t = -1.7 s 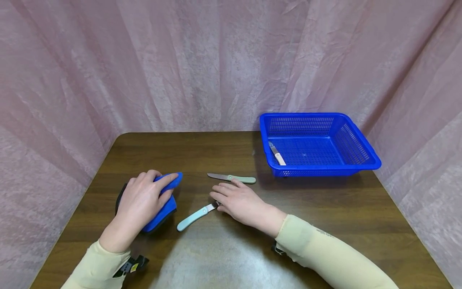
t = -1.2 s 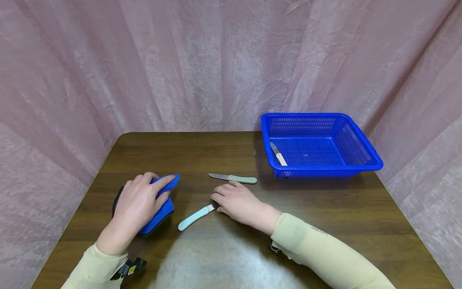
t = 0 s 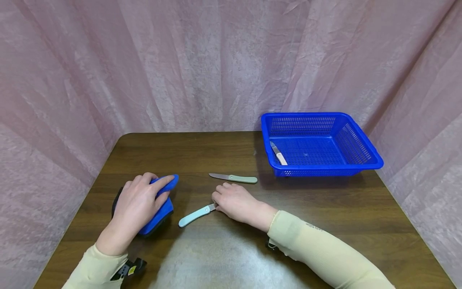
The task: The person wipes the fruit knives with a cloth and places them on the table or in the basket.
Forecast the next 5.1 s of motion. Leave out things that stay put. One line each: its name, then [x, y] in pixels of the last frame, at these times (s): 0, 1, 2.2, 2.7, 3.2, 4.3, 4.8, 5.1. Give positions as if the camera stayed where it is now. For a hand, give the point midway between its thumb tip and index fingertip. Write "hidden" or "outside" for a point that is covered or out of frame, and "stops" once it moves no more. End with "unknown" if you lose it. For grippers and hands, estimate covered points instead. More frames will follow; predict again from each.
blue cloth: [158, 207] [158, 206] [156, 206] [157, 205] [159, 204] [166, 201] [174, 197] [179, 193]
fruit knife with light blue handle: [204, 211] [207, 207] [198, 214] [212, 224] [228, 216] [246, 202] stops
left hand: [170, 183] [170, 181] [168, 182] [169, 181] [171, 180] [179, 176] [187, 172] [193, 169]
right hand: [215, 206] [219, 202] [201, 212] [207, 222] [220, 220] [249, 205] [252, 205] [252, 202]

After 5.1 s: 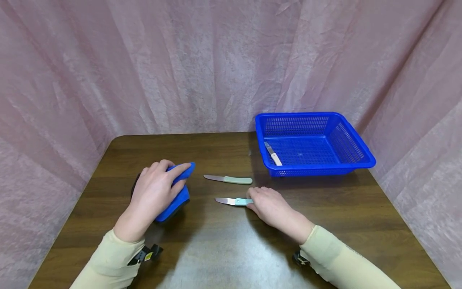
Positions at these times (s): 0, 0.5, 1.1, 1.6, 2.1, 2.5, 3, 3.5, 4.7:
blue cloth: [173, 196] [185, 190] [191, 187] [200, 187] [205, 187] [208, 191] [206, 191] [203, 189] [193, 186]
fruit knife with light blue handle: [240, 201] [239, 200] [231, 182] [233, 170] stops
left hand: [187, 171] [197, 166] [203, 163] [212, 163] [218, 164] [221, 169] [220, 169] [216, 167] [204, 162]
right hand: [247, 203] [244, 200] [241, 186] [239, 174] stops

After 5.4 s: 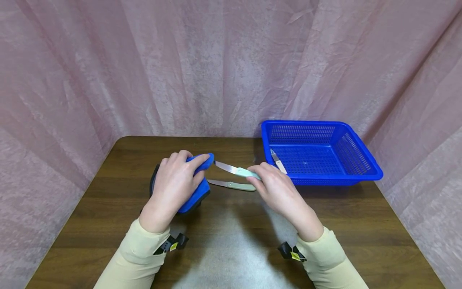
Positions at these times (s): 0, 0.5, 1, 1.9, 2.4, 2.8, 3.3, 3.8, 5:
blue cloth: [194, 187] [205, 192] [213, 198] [210, 197] [205, 195] [202, 193] [200, 190] [197, 188] [196, 185]
left hand: [205, 162] [218, 168] [228, 176] [224, 175] [218, 171] [215, 170] [210, 166] [207, 165] [206, 160]

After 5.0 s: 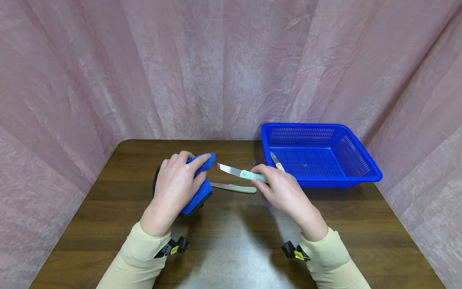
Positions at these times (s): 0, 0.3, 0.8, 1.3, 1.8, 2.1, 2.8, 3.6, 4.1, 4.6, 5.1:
blue cloth: [196, 187] [196, 187] [197, 187] [197, 187] [196, 187] [198, 188] [204, 192] [215, 201] [216, 202] [214, 201] [211, 199]
fruit knife with light blue handle: [245, 174] [246, 175] [248, 172] [251, 169] [251, 167] [251, 168] [246, 172] [244, 179] [244, 181] [242, 179] [243, 177]
left hand: [206, 162] [206, 162] [206, 162] [206, 161] [206, 162] [207, 163] [216, 168] [231, 179] [231, 181] [229, 179] [224, 176]

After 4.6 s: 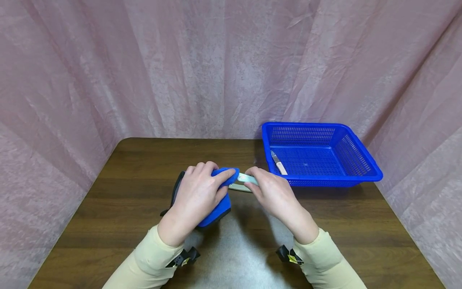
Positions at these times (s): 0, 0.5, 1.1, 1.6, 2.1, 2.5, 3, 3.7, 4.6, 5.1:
blue cloth: [214, 200] [212, 197] [207, 195] [205, 193] [202, 190] [200, 189] [200, 189] [215, 198] [217, 200] [213, 197]
left hand: [230, 178] [225, 175] [220, 171] [216, 169] [213, 166] [209, 165] [211, 164] [229, 176] stops

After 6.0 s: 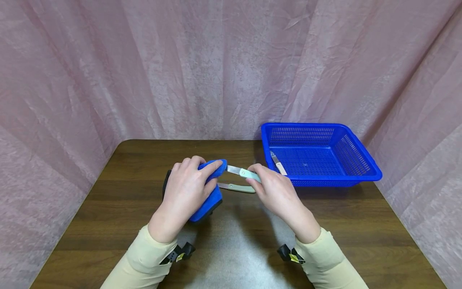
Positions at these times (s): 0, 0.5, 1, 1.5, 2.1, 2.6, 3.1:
blue cloth: [206, 193] [203, 192] [200, 190] [198, 189] [197, 188] [200, 189] [204, 193]
fruit knife with light blue handle: [243, 173] [243, 172] [243, 171] [244, 171] [246, 168] [254, 163] [269, 153]
left hand: [217, 169] [214, 167] [209, 164] [207, 163] [206, 162] [209, 164] [216, 169]
right hand: [245, 176] [245, 176] [246, 175] [246, 175] [249, 172] [257, 168] [272, 159]

